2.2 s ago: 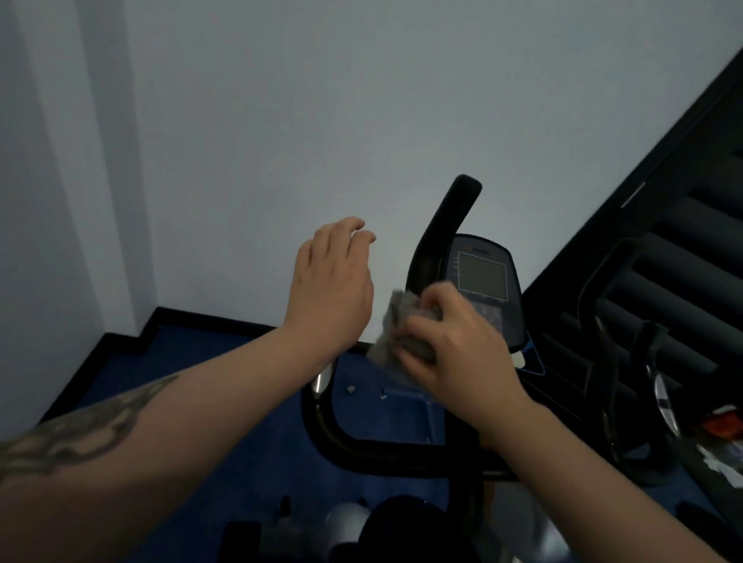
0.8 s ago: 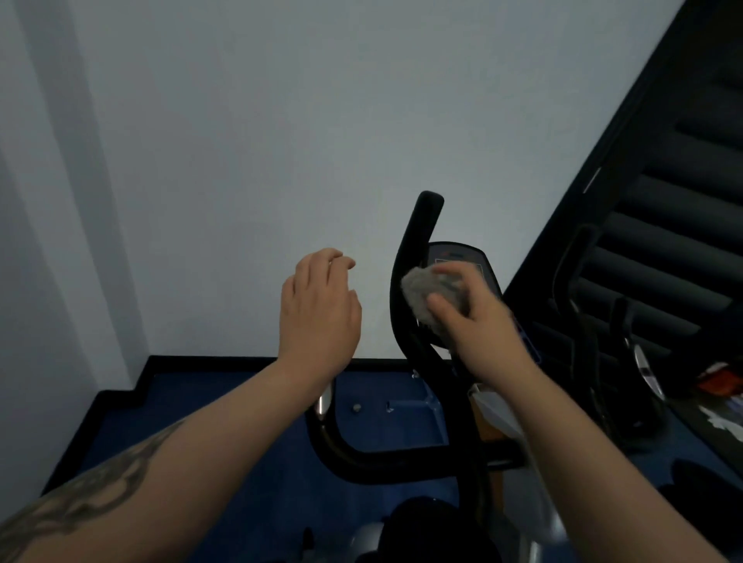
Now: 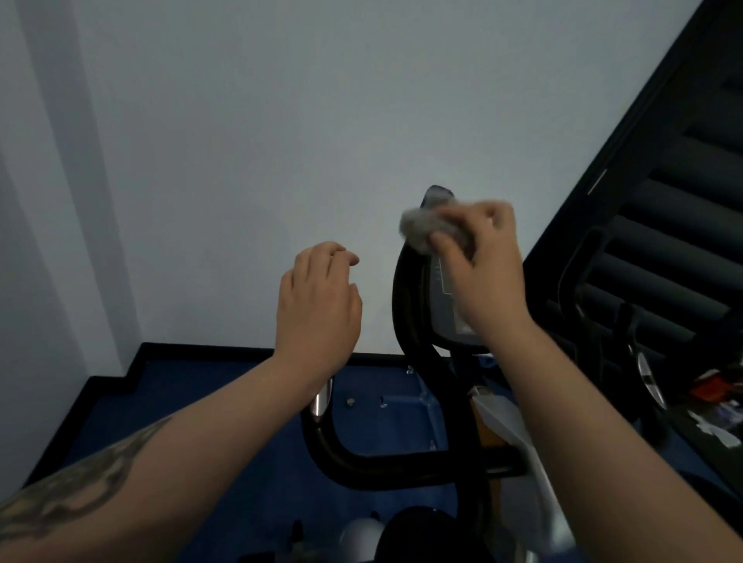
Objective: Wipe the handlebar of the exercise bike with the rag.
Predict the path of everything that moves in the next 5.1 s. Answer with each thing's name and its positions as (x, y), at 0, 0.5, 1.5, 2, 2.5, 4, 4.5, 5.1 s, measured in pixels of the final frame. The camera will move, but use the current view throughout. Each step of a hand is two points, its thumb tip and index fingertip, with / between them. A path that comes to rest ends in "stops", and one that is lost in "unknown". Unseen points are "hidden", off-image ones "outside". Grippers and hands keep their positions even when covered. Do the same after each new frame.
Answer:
gray cloth rag: (430, 226) (437, 205) (399, 242) (385, 261) (384, 260) (415, 260) (382, 281) (391, 232)
right hand: (434, 233)/(435, 211) (441, 213)/(450, 197) (400, 258)/(403, 232) (394, 259)/(396, 242) (395, 263)/(394, 250) (422, 278)/(423, 250) (387, 268)/(388, 259) (410, 231)/(404, 214)

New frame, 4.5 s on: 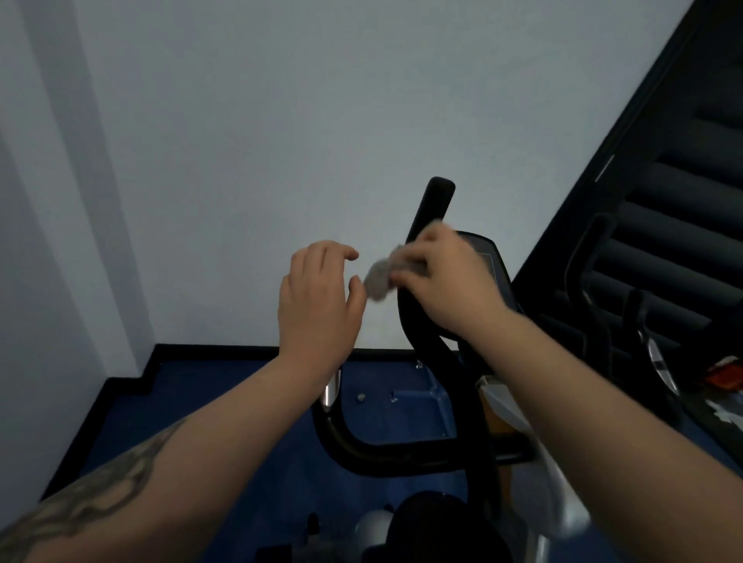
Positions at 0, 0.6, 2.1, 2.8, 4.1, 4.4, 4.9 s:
gray cloth rag: (387, 274) (393, 225) (404, 306) (450, 351) (480, 467) (431, 463) (423, 465)
left hand: (351, 280)/(352, 259) (349, 276)/(352, 258) (346, 285)/(347, 253) (364, 357)/(362, 329) (358, 358)/(369, 357) stops
right hand: (391, 261)/(391, 253) (412, 223)/(405, 207) (420, 317)/(410, 298) (465, 348)/(449, 333) (489, 483)/(480, 448) (448, 478)/(424, 457) (433, 476)/(410, 441)

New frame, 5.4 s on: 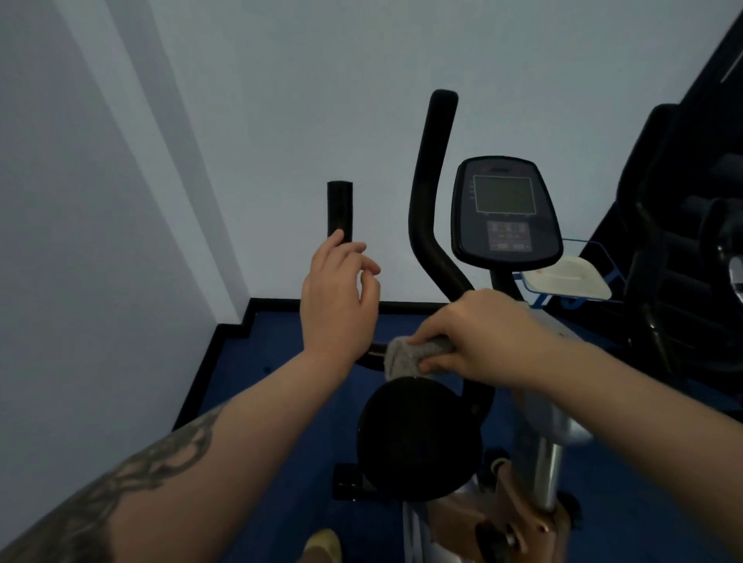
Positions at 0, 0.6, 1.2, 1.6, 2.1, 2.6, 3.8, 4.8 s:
gray cloth rag: (410, 355) (345, 344) (336, 318) (332, 245) (339, 203) (336, 227) (346, 224) (339, 256)
left hand: (362, 271)/(375, 275) (347, 245)/(364, 242) (333, 191)/(358, 177) (320, 186)/(355, 182) (318, 187)/(351, 178) (311, 178)/(351, 180) (319, 186)/(344, 176) (326, 191)/(349, 180)
right hand: (411, 362)/(400, 336) (344, 344)/(353, 331) (319, 343)/(341, 326) (342, 233)/(350, 247) (333, 204)/(342, 201) (319, 227)/(344, 216) (320, 212)/(348, 222) (312, 261)/(341, 267)

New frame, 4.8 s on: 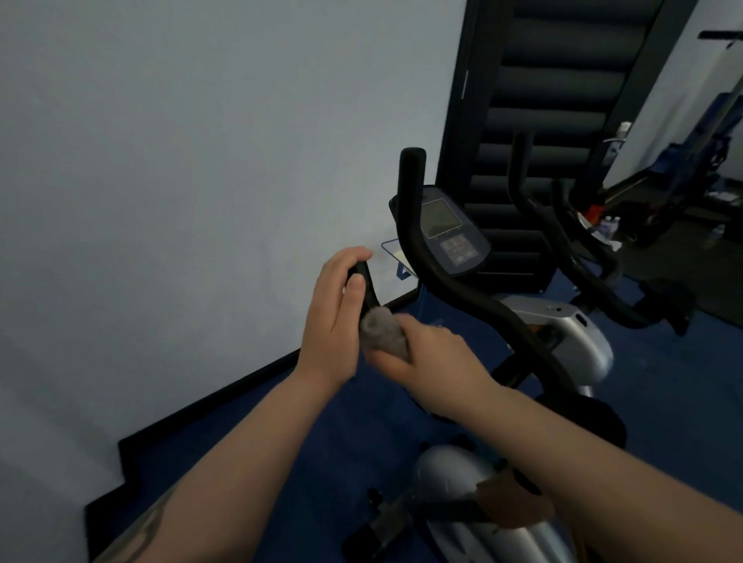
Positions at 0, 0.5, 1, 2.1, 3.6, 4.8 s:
gray cloth rag: (382, 333) (437, 396) (456, 403) (469, 402) (368, 286) (512, 325)
left hand: (355, 274)/(374, 255) (374, 296)/(367, 252) (368, 303)/(350, 247) (369, 303)/(350, 255) (352, 279)/(355, 253) (413, 309)/(397, 285)
right hand: (363, 353)/(382, 343) (432, 432)/(438, 408) (452, 412)/(454, 391) (483, 414)/(465, 391) (352, 297)/(361, 302) (523, 334)/(499, 296)

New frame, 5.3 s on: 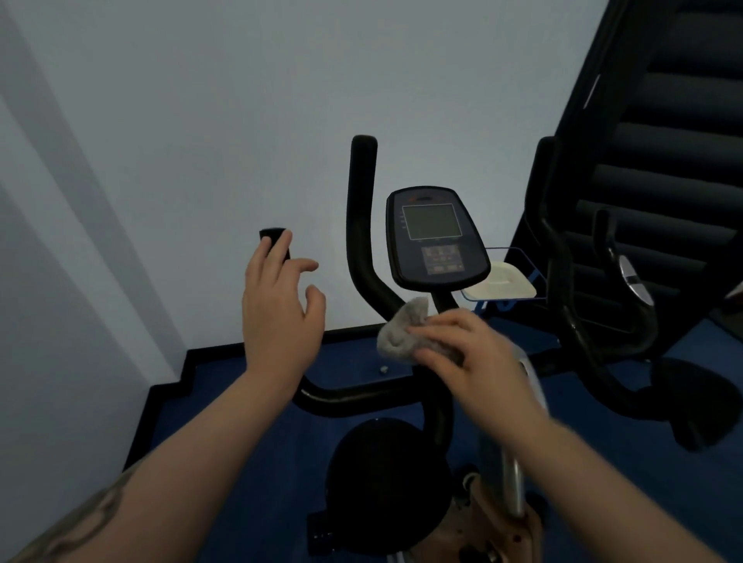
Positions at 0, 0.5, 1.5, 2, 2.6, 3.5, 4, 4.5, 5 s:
gray cloth rag: (406, 332) (422, 383) (426, 380) (419, 376) (418, 349) (417, 359) (462, 333) (444, 345) (442, 408)
right hand: (413, 349)/(403, 329) (426, 389)/(415, 362) (421, 389)/(427, 390) (410, 372)/(417, 368) (411, 334)/(420, 342) (405, 347)/(424, 358) (457, 325)/(468, 335) (444, 347)/(446, 350) (431, 417)/(436, 429)

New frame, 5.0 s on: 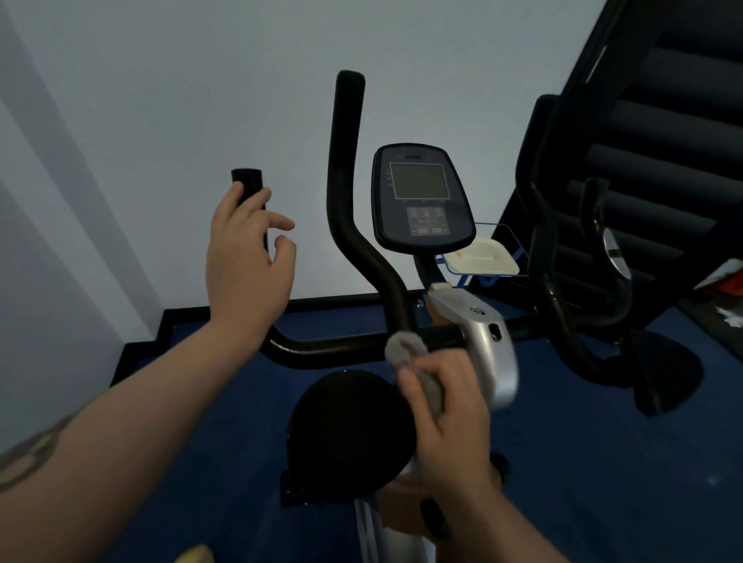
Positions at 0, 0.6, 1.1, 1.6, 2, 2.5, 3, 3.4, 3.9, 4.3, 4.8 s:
gray cloth rag: (413, 362) (401, 344) (374, 327) (368, 314) (350, 321) (355, 319) (321, 332) (325, 332) (294, 349) (283, 358) (247, 333)
left hand: (275, 236)/(289, 226) (274, 236)/(289, 228) (272, 238)/(291, 229) (294, 268)/(307, 259) (279, 270)/(289, 290) (274, 271)/(286, 291) (275, 271)/(294, 286) (256, 271)/(270, 228) (257, 271)/(265, 228) (250, 267)/(255, 217) (254, 257)/(234, 145)
right hand: (402, 370)/(406, 381) (398, 342)/(405, 350) (379, 330)/(363, 295) (373, 360)/(367, 336) (360, 328)/(359, 302) (359, 324)/(371, 306) (317, 345)/(321, 316) (316, 330)/(327, 326) (281, 326)/(300, 337) (264, 345)/(279, 332) (246, 297)/(254, 314)

